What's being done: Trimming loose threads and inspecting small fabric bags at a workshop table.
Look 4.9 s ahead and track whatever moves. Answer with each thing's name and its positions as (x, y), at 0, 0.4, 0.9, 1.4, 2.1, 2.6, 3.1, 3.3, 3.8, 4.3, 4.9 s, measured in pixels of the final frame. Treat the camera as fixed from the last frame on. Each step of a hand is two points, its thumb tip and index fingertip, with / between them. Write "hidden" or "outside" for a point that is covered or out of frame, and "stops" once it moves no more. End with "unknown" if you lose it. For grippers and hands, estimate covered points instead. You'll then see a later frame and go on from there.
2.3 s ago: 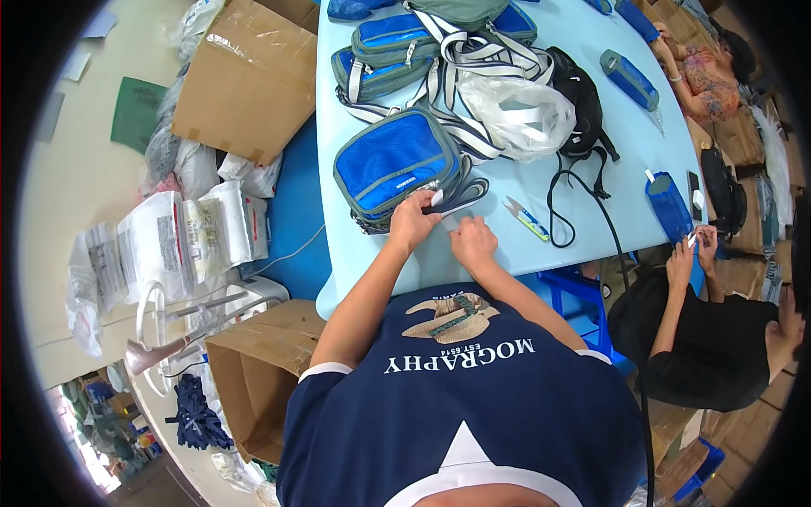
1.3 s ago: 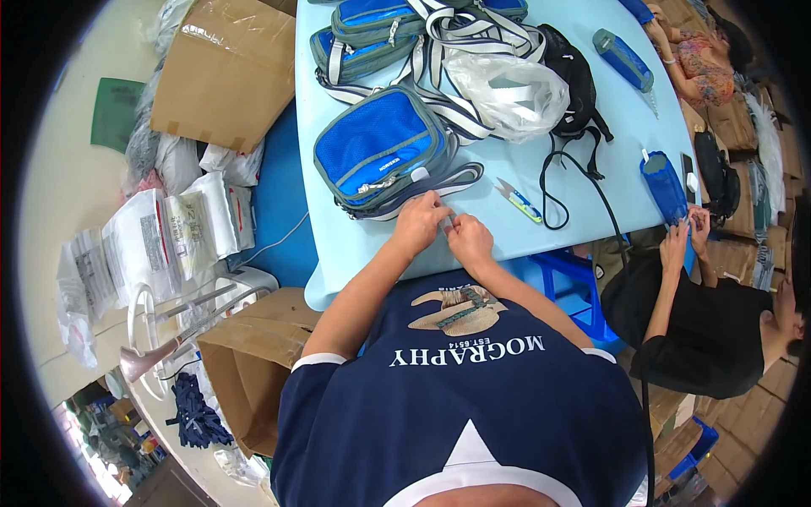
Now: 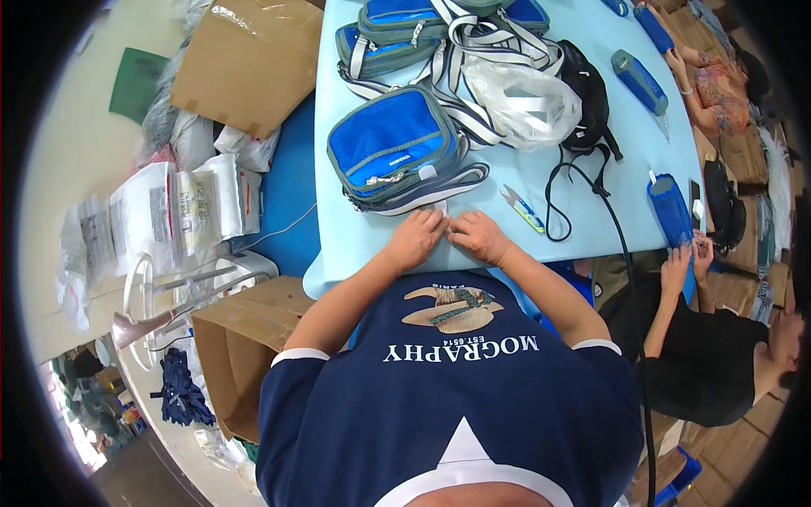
white tie strip: (445, 213) (440, 207) (435, 193) (428, 172) (430, 178) (430, 181) (427, 185) (432, 190) (435, 182) (456, 174) (459, 177)
left hand: (435, 236)/(447, 218) (431, 226)/(444, 214) (427, 166)/(426, 162) (427, 173)/(430, 169) (428, 180)/(428, 177) (427, 183)/(425, 180) (425, 186)/(425, 185) (427, 187)/(429, 187) (432, 189)/(431, 186) (450, 176)/(446, 171) (450, 168)/(449, 167)
right hand: (461, 241)/(454, 236) (452, 231)/(449, 227) (439, 196)/(437, 197) (432, 175)/(431, 180) (433, 178)/(432, 182) (432, 182)/(431, 181) (433, 185)/(430, 187) (434, 186)/(433, 191) (435, 184)/(437, 175) (454, 171)/(453, 162) (460, 176)/(457, 172)

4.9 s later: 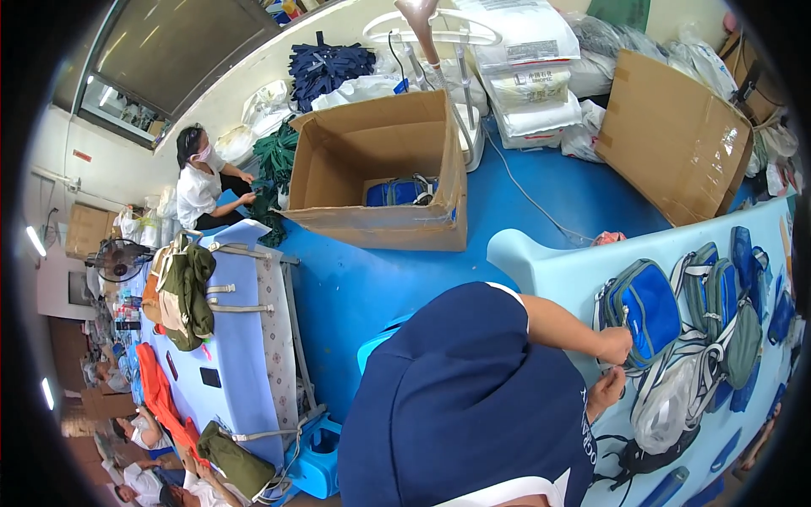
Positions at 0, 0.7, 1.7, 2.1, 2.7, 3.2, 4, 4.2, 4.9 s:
white tie strip: (613, 368) (617, 363) (620, 370) (626, 362) (633, 366) (622, 351) (632, 348) (631, 342) (623, 349)
left hand: (619, 359)/(620, 358) (619, 357)/(620, 356) (629, 364)/(628, 363) (614, 360)/(614, 357) (628, 368)/(627, 362) (615, 350)/(617, 350) (629, 355)/(625, 348) (628, 353)/(622, 343) (391, 102)/(309, 117)
right hand: (616, 370)/(618, 366) (620, 363)/(618, 362) (617, 366)/(616, 368) (627, 364)/(623, 364) (623, 368)/(625, 363) (618, 356)/(619, 356) stops

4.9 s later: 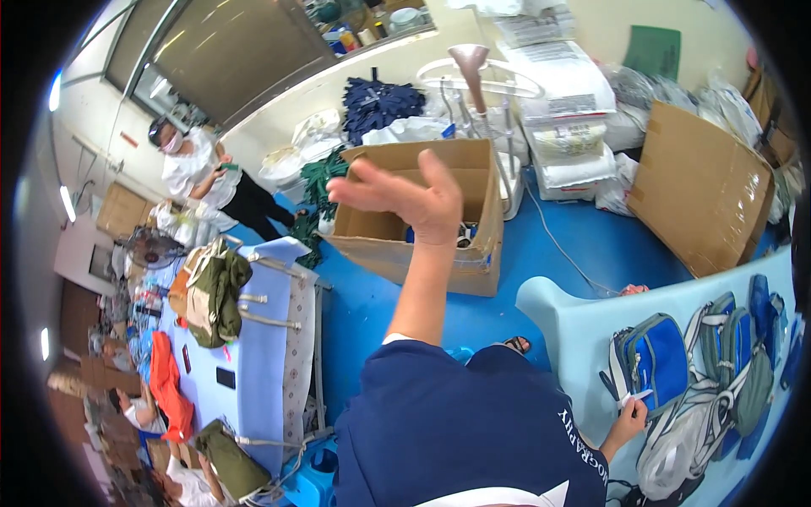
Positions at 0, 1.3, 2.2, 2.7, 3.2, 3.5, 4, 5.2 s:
white tie strip: (635, 398) (614, 393) (618, 395) (626, 389) (625, 389) (623, 388) (626, 388) (635, 408)
left hand: (448, 155)/(382, 159) (607, 397)/(596, 392) (603, 400)/(614, 390) (612, 397)/(619, 389) (627, 397)/(627, 389) (628, 396)/(626, 391) (632, 393)/(630, 388) (621, 402)/(627, 404)
right hand: (635, 400)/(635, 402) (617, 400)/(622, 387) (619, 396)/(621, 402) (623, 400)/(626, 399) (614, 402)/(620, 402) (612, 402)/(622, 398) (619, 404)/(623, 401) (631, 409)/(629, 408)

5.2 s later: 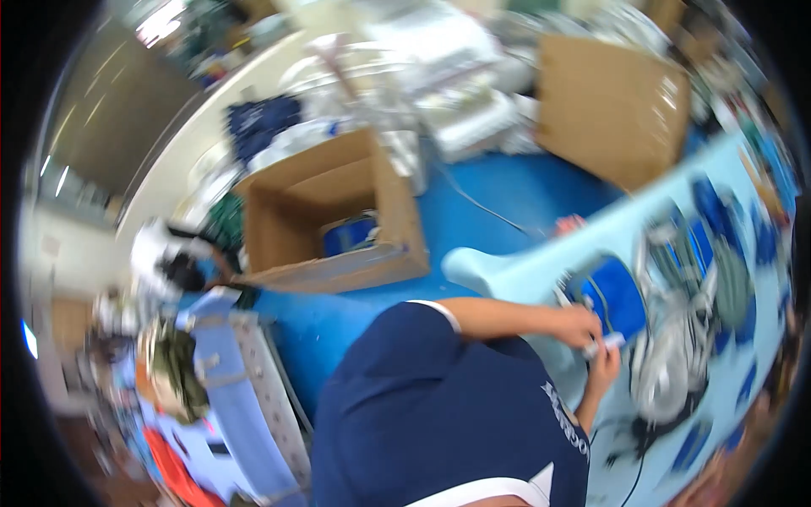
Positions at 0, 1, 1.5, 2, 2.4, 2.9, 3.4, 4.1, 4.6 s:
blue and grey bag with folded striped strap: (608, 299) (608, 299) (608, 299) (608, 299) (608, 299) (608, 299) (595, 305) (585, 310) (553, 314)
white tie strip: (606, 343) (615, 333) (620, 337) (622, 340) (623, 343) (623, 350) (596, 342) (641, 340) (603, 296)
left hand: (589, 344)/(596, 343) (601, 344)/(593, 336) (603, 349)/(603, 339) (609, 351)/(607, 342) (610, 346)/(611, 346) (608, 353)/(607, 351) (590, 359)/(585, 349) (611, 379)/(626, 353) (554, 338)/(562, 309)
right hand: (602, 345)/(600, 345) (615, 332)/(611, 333) (617, 339)/(616, 334) (619, 342)/(617, 338) (627, 343)/(620, 342) (626, 349)/(623, 342) (593, 356)/(597, 347) (652, 350)/(643, 351) (588, 370)/(635, 289)

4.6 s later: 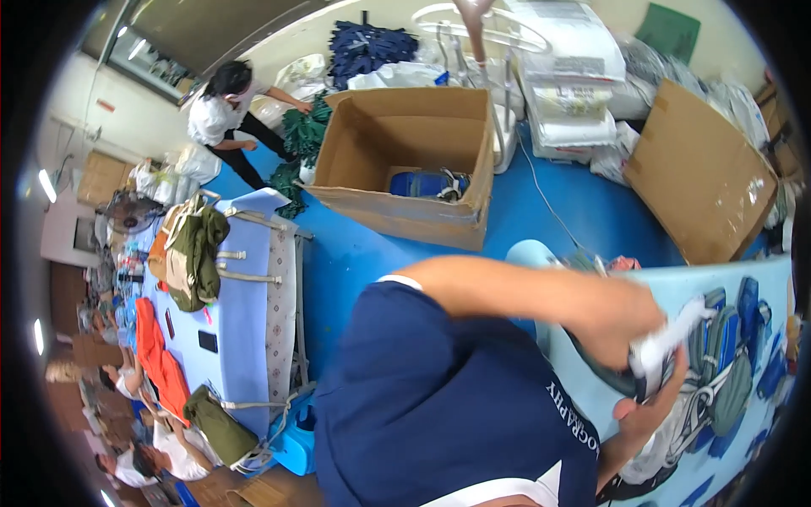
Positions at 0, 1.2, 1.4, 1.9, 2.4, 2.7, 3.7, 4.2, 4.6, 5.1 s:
blue and grey bag with striped strap: (706, 332) (706, 332) (706, 332) (704, 329) (695, 320) (668, 320) (682, 334) (680, 335) (659, 347) (657, 352)
blue and grey bag with striped strap: (726, 343) (726, 343) (726, 343) (726, 343) (709, 329) (697, 324) stops
yellow and blue thread snips: hidden hidden hidden hidden hidden hidden (593, 442) (593, 442) (593, 442) (569, 442)
left hand: (619, 356)/(633, 332) (559, 151)/(562, 145) (538, 176)/(541, 169) (570, 226)/(573, 219) (681, 305)/(673, 302) (659, 314)/(658, 313) (648, 302)/(655, 301) (645, 298)/(641, 300) (612, 322)/(612, 322) (613, 312)/(613, 310)
right hand: (626, 399)/(684, 347) (695, 359)/(698, 358) (704, 333)/(704, 333) (701, 304)/(701, 306) (678, 327)/(681, 329) (683, 339)/(669, 345) (644, 341)/(655, 343) (636, 358)/(645, 357) (606, 389)/(616, 387) (565, 443)/(569, 449)

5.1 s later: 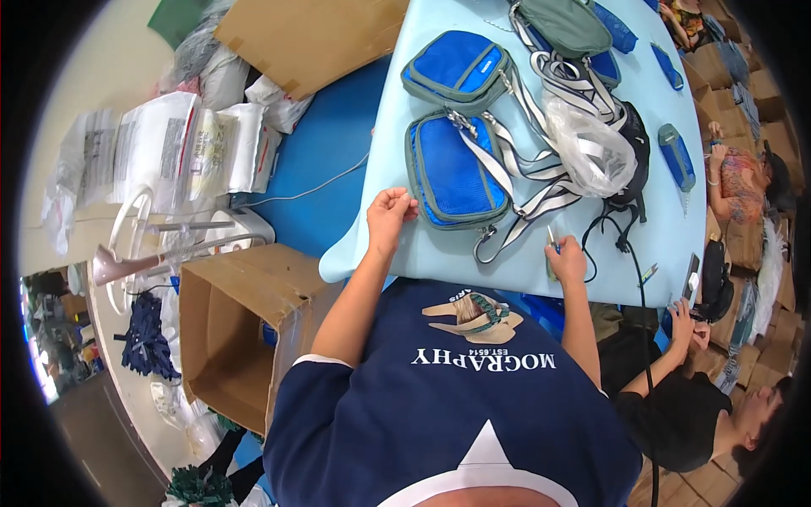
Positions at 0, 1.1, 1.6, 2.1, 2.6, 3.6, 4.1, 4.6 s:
blue and grey bag with striped strap: (457, 71) (457, 71) (457, 71) (457, 71) (460, 68) (485, 134) stops
yellow and blue thread snips: (554, 250) (438, 213) (439, 209) (508, 147) (492, 108) (526, 219) (514, 203) (520, 208)
left hand: (409, 194)/(408, 191) (415, 196)/(406, 189) (415, 192)/(401, 196) (412, 133)/(403, 136) (436, 101)/(431, 101) (477, 192)/(479, 198) (477, 191)/(478, 197) (471, 236)/(463, 241)
right hand: (556, 249)/(565, 244) (449, 224)/(451, 207) (447, 221)/(448, 208) (495, 156)/(503, 143) (472, 107)/(488, 119) (517, 232)/(527, 221) (506, 216)/(515, 206) (515, 220)/(521, 213)

